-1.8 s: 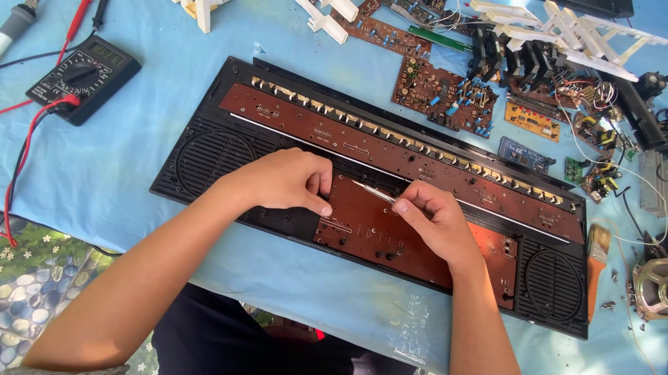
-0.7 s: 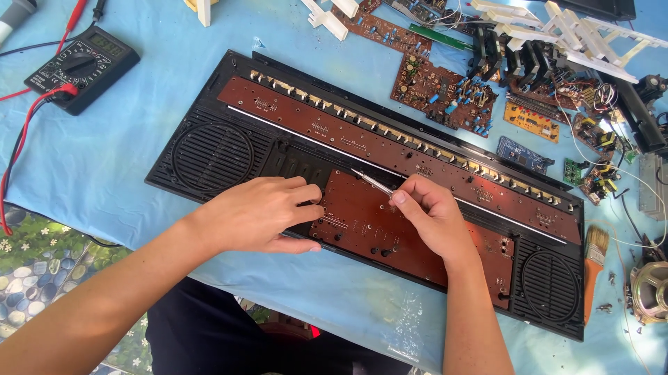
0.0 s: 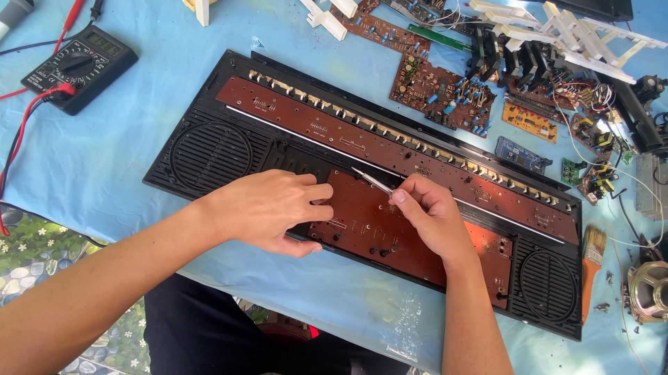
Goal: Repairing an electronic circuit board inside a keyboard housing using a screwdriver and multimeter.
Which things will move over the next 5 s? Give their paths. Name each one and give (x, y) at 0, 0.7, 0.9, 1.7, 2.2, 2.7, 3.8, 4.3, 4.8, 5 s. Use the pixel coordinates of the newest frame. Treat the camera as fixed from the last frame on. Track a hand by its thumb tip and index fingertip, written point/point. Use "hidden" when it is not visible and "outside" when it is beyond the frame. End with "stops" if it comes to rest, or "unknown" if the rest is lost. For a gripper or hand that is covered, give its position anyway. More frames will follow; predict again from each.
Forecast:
small silver screwdriver: (379, 184) (380, 184) (379, 183) (378, 181) (379, 180) (380, 177) (384, 174) (383, 175) (389, 172) (392, 169)
left hand: (319, 247)/(312, 221) (318, 246)/(314, 220) (318, 245)/(314, 220) (312, 204)/(302, 216) (309, 206)/(304, 220) (312, 211)/(306, 215) (304, 205)/(302, 217) (310, 208)/(306, 208) stops
right hand: (396, 189)/(393, 203) (398, 188)/(394, 202) (397, 188)/(393, 202) (398, 188)/(394, 202) (399, 188)/(393, 202) (399, 186)/(390, 199) (402, 183)/(392, 194) (403, 182)/(394, 195) (406, 180)/(394, 194) (409, 179)/(397, 193)

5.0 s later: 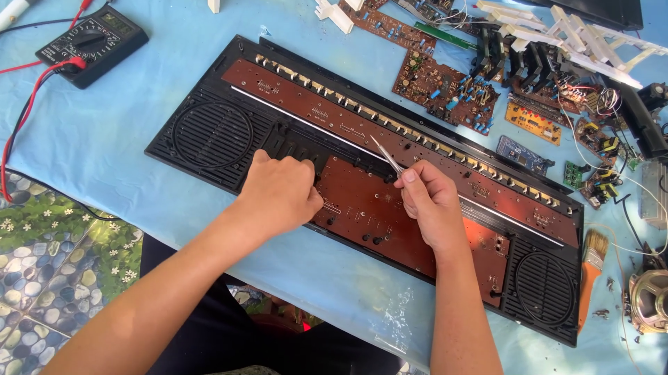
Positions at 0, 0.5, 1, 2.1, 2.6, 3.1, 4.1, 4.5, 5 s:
small silver screwdriver: (391, 160) (391, 160) (386, 161) (385, 162) (374, 150) (368, 169) stops
left hand: (308, 196)/(301, 196) (305, 181)/(300, 189) (302, 169)/(297, 201) (429, 329)/(420, 324) (468, 238)/(476, 207) (266, 147)/(282, 151) (309, 196)/(307, 189) (309, 189)/(306, 191) (298, 194)/(296, 192)
right hand: (408, 172)/(395, 185) (409, 171)/(396, 185) (406, 173)/(395, 186) (401, 172)/(395, 189) (401, 181)/(396, 167) (384, 182)/(384, 195) stops

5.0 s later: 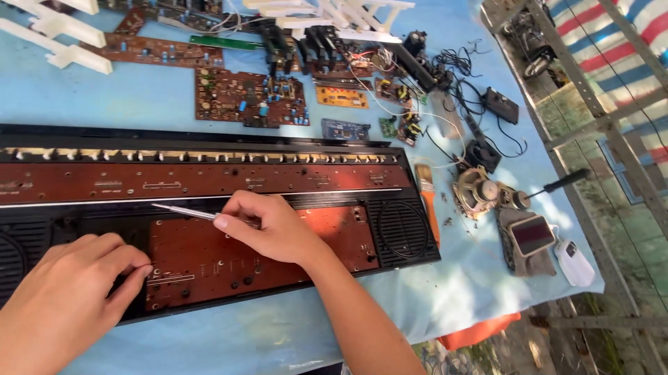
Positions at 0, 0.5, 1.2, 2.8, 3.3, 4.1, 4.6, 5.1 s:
small silver screwdriver: (195, 214) (199, 203) (201, 201) stops
left hand: (142, 274)/(140, 272) (138, 273)/(129, 285) (138, 268)/(128, 286) (115, 267)/(110, 274) (128, 263)/(118, 278) (144, 262)/(136, 276) (145, 262)/(137, 268) (144, 262)/(137, 268)
right hand: (220, 221)/(225, 229) (224, 212)/(228, 222) (224, 211)/(227, 221) (230, 213)/(230, 225) (232, 213)/(229, 224) (226, 211)/(227, 217) stops

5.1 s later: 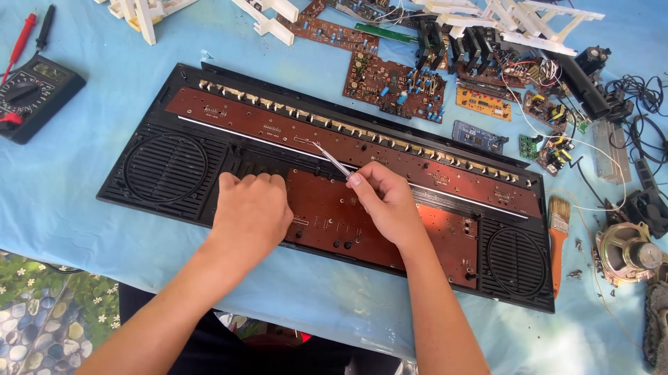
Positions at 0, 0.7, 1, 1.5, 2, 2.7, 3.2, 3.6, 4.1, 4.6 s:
left hand: (276, 202)/(270, 205) (271, 201)/(266, 207) (271, 201)/(267, 205) (271, 203)/(266, 208) (273, 200)/(264, 209) (270, 199)/(265, 208) (271, 201)/(266, 209) (258, 195)/(257, 206) (265, 207)/(268, 214) (264, 222)/(273, 220)

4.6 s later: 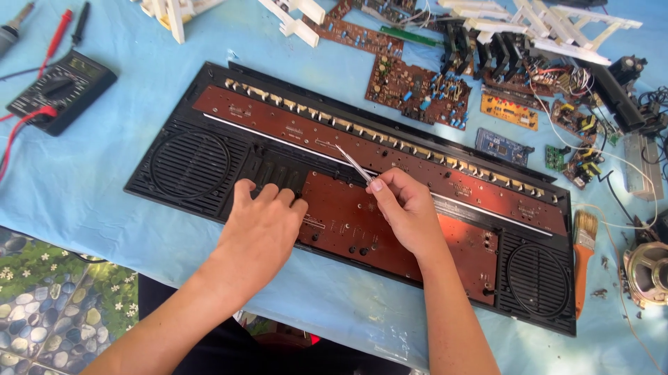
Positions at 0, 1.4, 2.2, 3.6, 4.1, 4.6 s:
left hand: (283, 222)/(291, 220) (292, 207)/(289, 212) (285, 204)/(284, 212) (295, 209)/(294, 218) (283, 189)/(279, 213) (290, 205)/(286, 214)

